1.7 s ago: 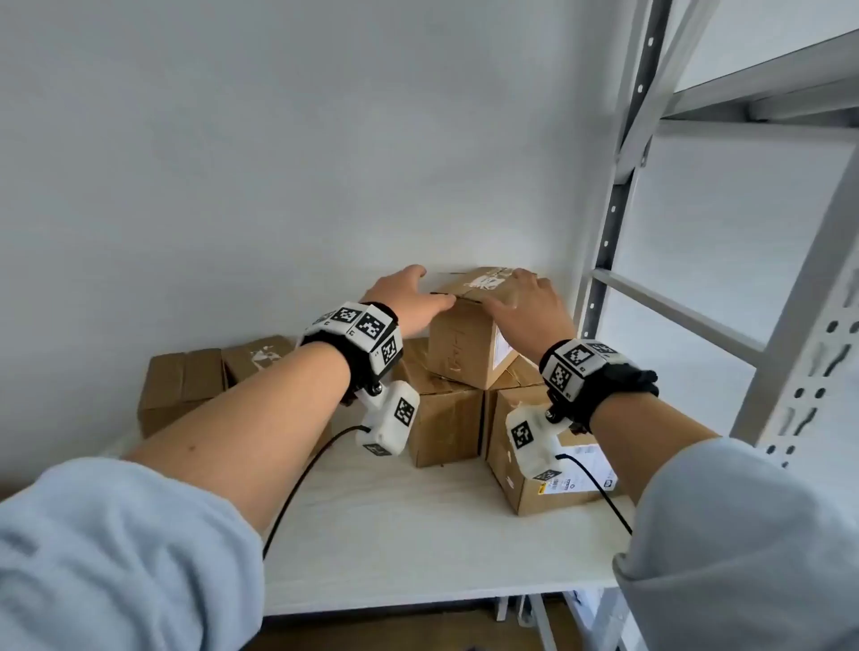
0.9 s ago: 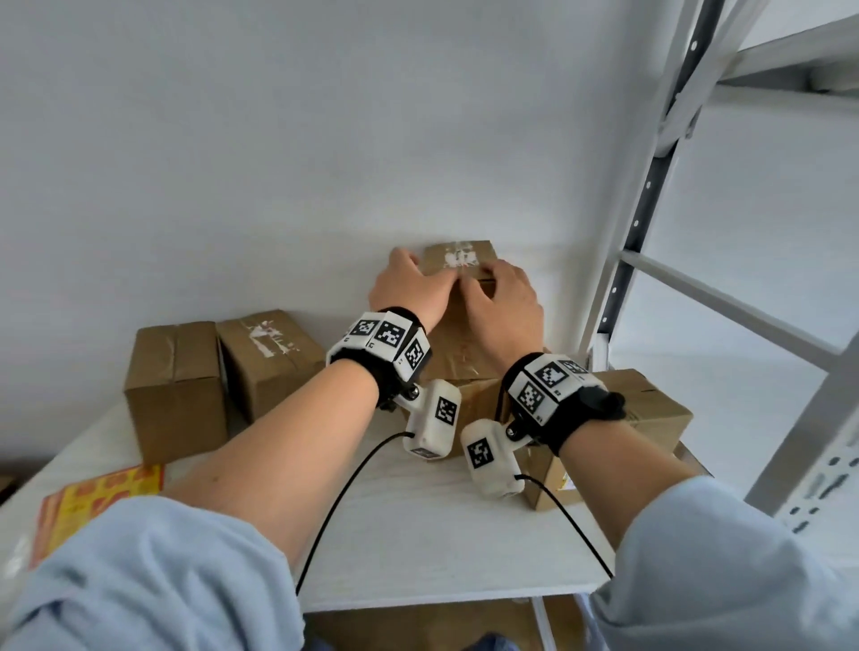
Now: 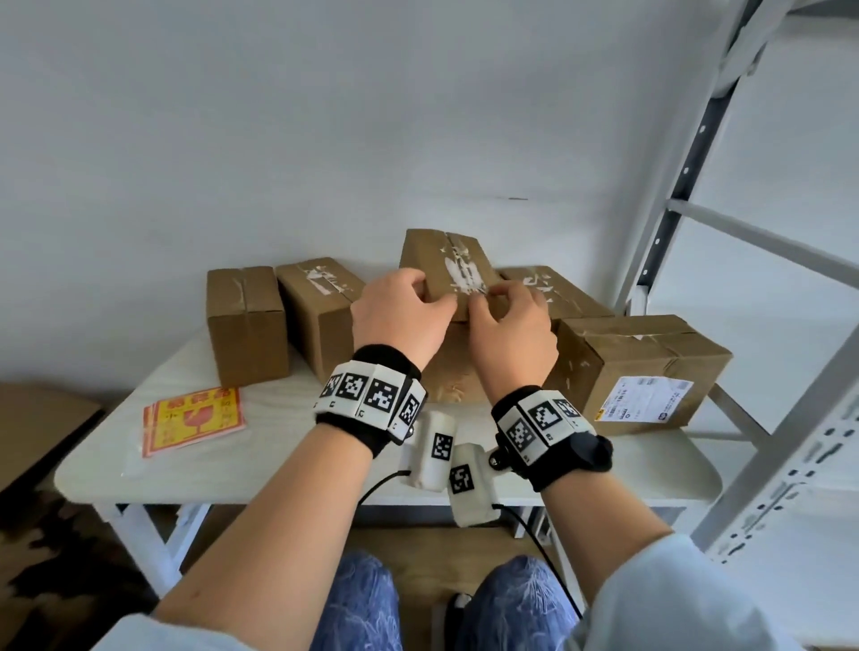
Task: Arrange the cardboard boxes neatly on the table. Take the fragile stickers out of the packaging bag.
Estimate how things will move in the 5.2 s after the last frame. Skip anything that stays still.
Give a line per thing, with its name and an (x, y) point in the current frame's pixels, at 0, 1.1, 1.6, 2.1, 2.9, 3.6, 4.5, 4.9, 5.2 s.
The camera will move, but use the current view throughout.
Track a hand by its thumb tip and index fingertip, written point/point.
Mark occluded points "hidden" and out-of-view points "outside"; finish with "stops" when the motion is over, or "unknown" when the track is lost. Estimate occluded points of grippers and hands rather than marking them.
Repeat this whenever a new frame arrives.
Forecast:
small cardboard box with torn label marks and handwriting: (450, 306) (405, 354) (420, 348) stops
clear bag of fragile stickers: (192, 419) (192, 419) (192, 419) (211, 414) (266, 413) (298, 387) (272, 400) (274, 410) (265, 406)
left hand: (452, 292)/(436, 301) (392, 325)/(375, 310) (262, 351)/(242, 340) (210, 430)/(195, 424) (251, 416)/(250, 420) (291, 389)/(303, 412) (254, 407)/(256, 369) (252, 412)/(269, 382) (268, 424)/(272, 383)
right hand: (481, 292)/(490, 291) (412, 329)/(425, 324) (296, 328)/(296, 306) (235, 429)/(243, 415) (289, 422)/(266, 412) (321, 373)/(301, 380) (294, 425)/(264, 401) (282, 428)/(271, 412) (268, 416)/(261, 414)

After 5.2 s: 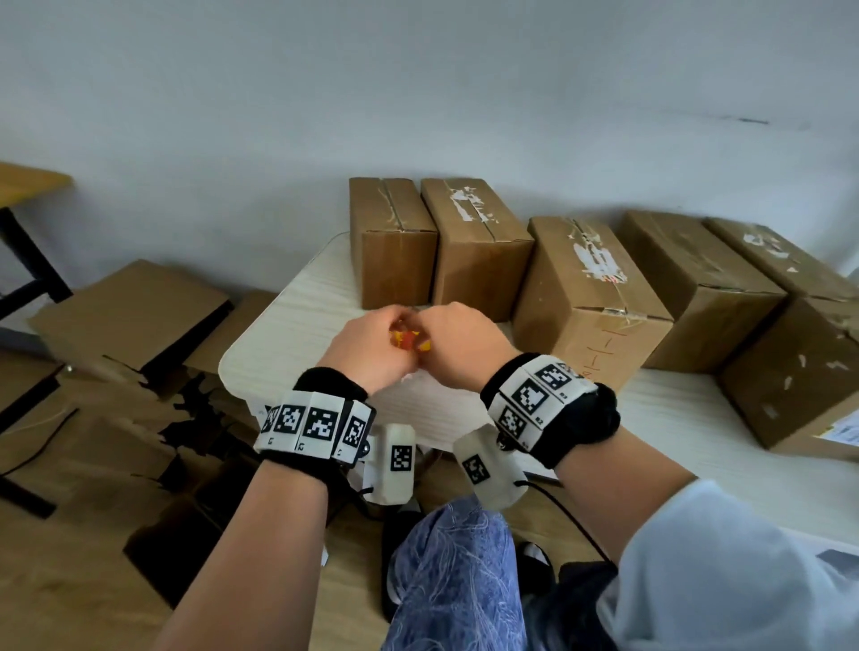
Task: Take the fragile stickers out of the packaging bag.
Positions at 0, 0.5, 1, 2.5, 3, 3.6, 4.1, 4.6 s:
clear bag of fragile stickers: (408, 337) (399, 306) (414, 297) (383, 344) stops
yellow and red fragile sticker: hidden hidden hidden (707, 110) (688, 151) (669, 176) (669, 188) (661, 193)
left hand: (417, 358)/(420, 314) (399, 324)/(405, 290) (403, 313)/(421, 296) (705, 117)/(702, 118) (685, 108)/(686, 131) (668, 131)/(691, 142) (670, 139)/(694, 151) (674, 144)/(688, 159)
right hand: (415, 349)/(406, 345) (422, 322)/(402, 322) (428, 294)/(431, 306) (724, 145)/(721, 112) (723, 107)/(709, 96) (688, 126)/(687, 107) (688, 135)/(686, 123) (689, 132)/(678, 132)

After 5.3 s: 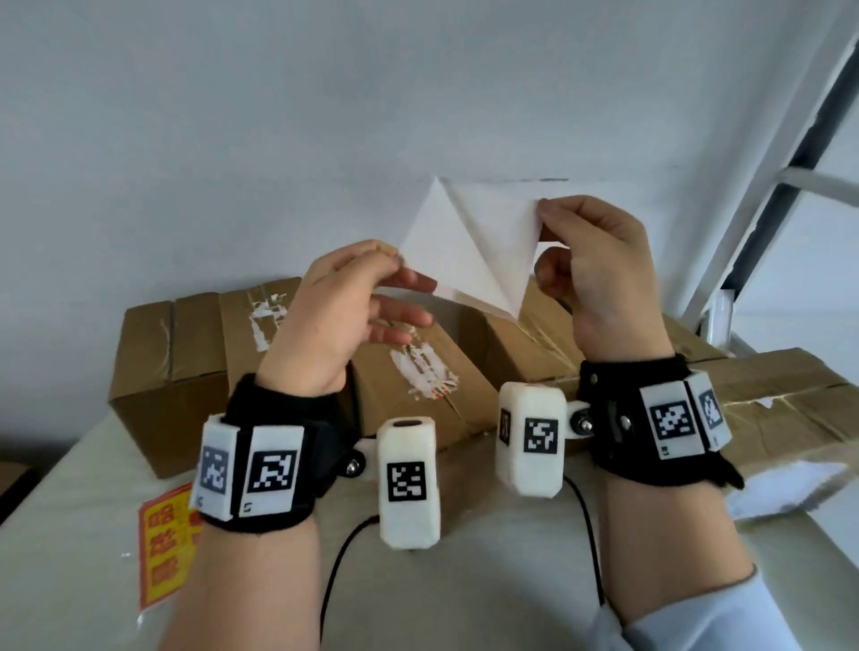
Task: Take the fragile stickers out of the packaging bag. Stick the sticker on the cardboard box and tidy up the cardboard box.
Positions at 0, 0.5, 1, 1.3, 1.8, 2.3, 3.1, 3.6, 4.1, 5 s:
small cardboard box with torn label marks and handwriting: (429, 403) (429, 403) (429, 403) (429, 403) (429, 403) (429, 403) (429, 403) (429, 403) (430, 426) (793, 250)
yellow and red fragile sticker: (494, 242) (503, 249) (415, 267) (417, 282) (415, 314) (415, 342) (418, 360) (408, 368) (425, 358) (715, 155)
white sticker backing paper: (450, 252) (298, 382) (309, 494) stops
left hand: (388, 255)/(408, 276) (218, 337)/(239, 358) (326, 371)/(307, 365) (363, 294)/(375, 262) (387, 330)/(396, 319) (373, 337)/(363, 311) (385, 355)/(388, 337) (386, 360)/(375, 332) (428, 365)/(362, 336) (607, 183)/(581, 140)
right hand: (544, 210)/(538, 226) (590, 223)/(568, 235) (459, 276)/(450, 284) (411, 318)/(424, 300) (456, 287)/(473, 273) (462, 328)/(456, 319) (456, 337)/(450, 319) (429, 352)/(432, 324) (437, 353)/(472, 355) (656, 332)/outside

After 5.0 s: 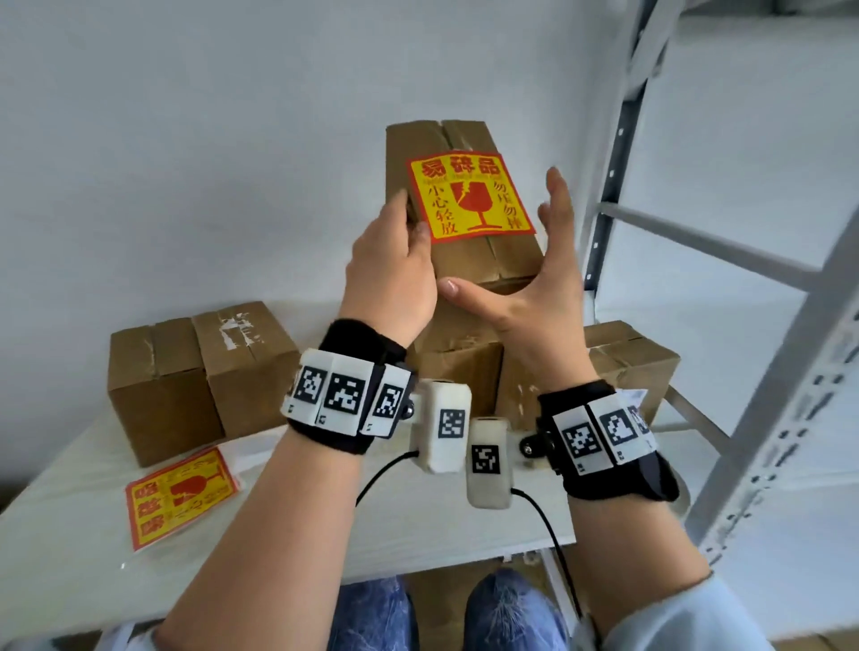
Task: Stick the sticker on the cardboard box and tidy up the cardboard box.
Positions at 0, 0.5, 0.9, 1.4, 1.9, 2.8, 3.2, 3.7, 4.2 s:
small cardboard box with torn label marks and handwriting: (463, 228) (643, 244) (661, 288) (661, 291) (627, 296) (614, 304) (575, 322) (559, 346) (555, 353)
cardboard box with white shipping label: (611, 373) (611, 373) (611, 373) (572, 396) (523, 410) (487, 265) (472, 270) (438, 243) (315, 227)
yellow and red fragile sticker: (470, 195) (625, 216) (658, 239) (654, 235) (632, 236) (624, 250) (579, 280) (566, 309) (565, 312)
plain taped cardboard box: (456, 369) (456, 369) (456, 369) (456, 369) (456, 369) (456, 369) (456, 369) (423, 348) (385, 324)
cardboard box with small white label scraps: (517, 383) (517, 383) (517, 383) (517, 383) (517, 383) (517, 383) (517, 383) (517, 383) (445, 326)
left hand: (425, 210)/(420, 190) (576, 248)/(573, 212) (605, 319)/(594, 302) (584, 391)/(550, 342) (521, 411)/(480, 355) (488, 269)/(427, 232) (481, 274)/(416, 235) (449, 252)/(375, 221) (337, 241)/(248, 209)
right hand: (441, 276)/(556, 176) (582, 302)/(699, 207) (624, 293)/(730, 233) (626, 289)/(706, 233) (594, 298)/(669, 252) (601, 296)/(663, 265) (546, 322)/(594, 302) (541, 345)/(586, 311) (359, 358)/(364, 330)

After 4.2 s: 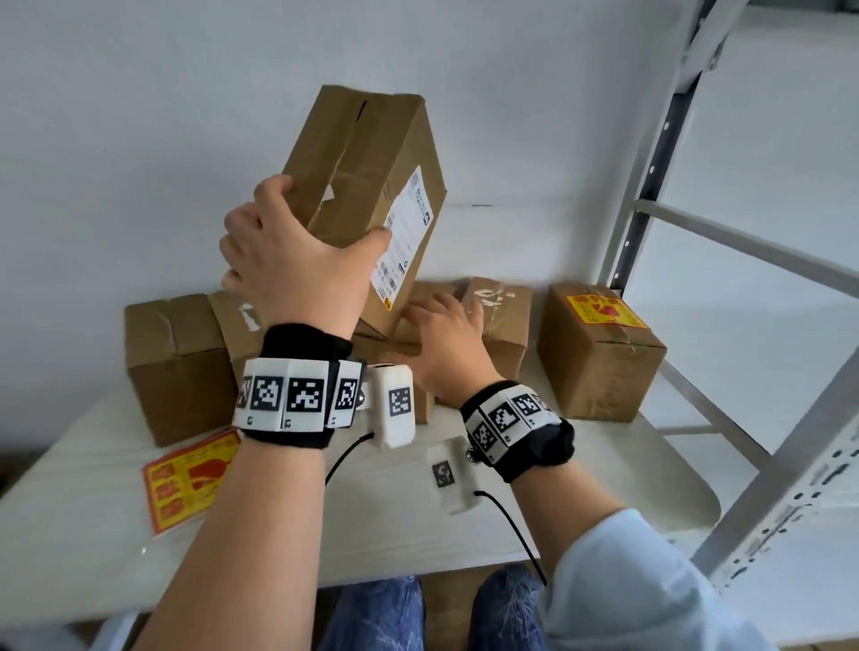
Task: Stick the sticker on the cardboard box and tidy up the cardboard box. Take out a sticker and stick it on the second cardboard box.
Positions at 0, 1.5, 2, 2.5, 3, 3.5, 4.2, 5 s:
cardboard box with white shipping label: (362, 208) (408, 292) (424, 291) (445, 311) (403, 323) (386, 375) (393, 365) (393, 365)
clear bag of fragile stickers: (192, 479) (192, 479) (192, 479) (192, 479) (192, 479) (192, 479) (244, 475) (219, 484)
plain taped cardboard box: (427, 315) (456, 324) stops
cardboard box with small white label scraps: (497, 322) (529, 341) stops
left hand: (386, 224)/(291, 183) (396, 290)/(357, 245) (400, 274)/(356, 255) (423, 265)/(385, 239) (384, 255)/(327, 241) (385, 357)/(375, 325) (249, 418)/(221, 435) (181, 437)/(183, 426)
right hand: (389, 348)/(394, 318) (455, 271)/(494, 239) (529, 259)/(522, 279) (534, 265)/(515, 269) (477, 307)/(490, 329) (407, 359)/(433, 354) (260, 364)/(248, 360) (208, 508)/(209, 480)

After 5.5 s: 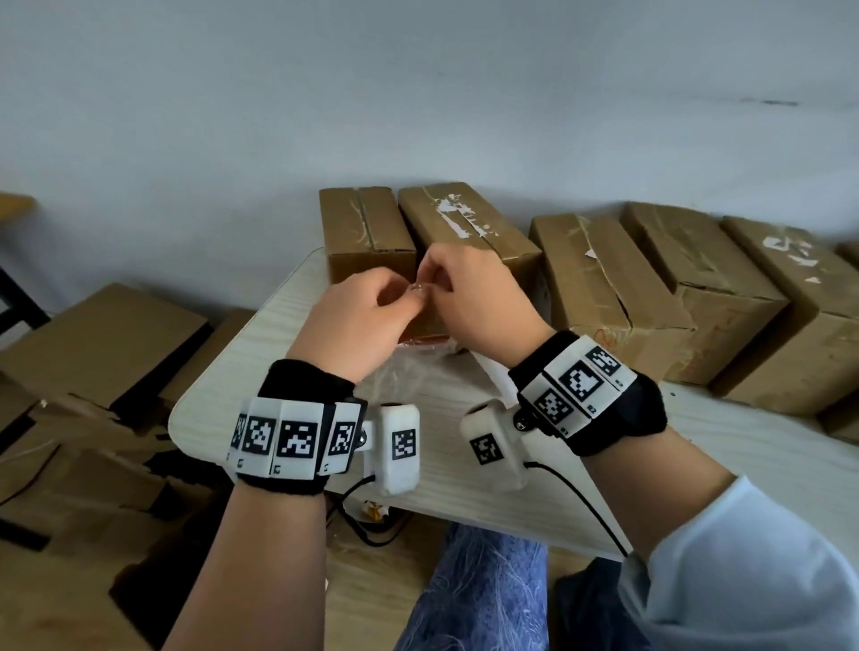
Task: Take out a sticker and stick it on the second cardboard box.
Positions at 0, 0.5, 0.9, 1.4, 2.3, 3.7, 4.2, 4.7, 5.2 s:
clear bag of fragile stickers: (423, 329) (554, 118) (763, 64) (736, 88) (750, 111) outside stops
left hand: (427, 283)/(421, 285) (549, 137)/(509, 93) (668, 54)/(666, 51) (660, 116)/(657, 87) (673, 128)/(674, 116) (852, 418)/(846, 410) outside outside outside
right hand: (427, 285)/(418, 288) (576, 98)/(566, 94) (754, 71)/(745, 55) (726, 142)/(697, 126) (717, 145)/(724, 138) outside outside outside outside

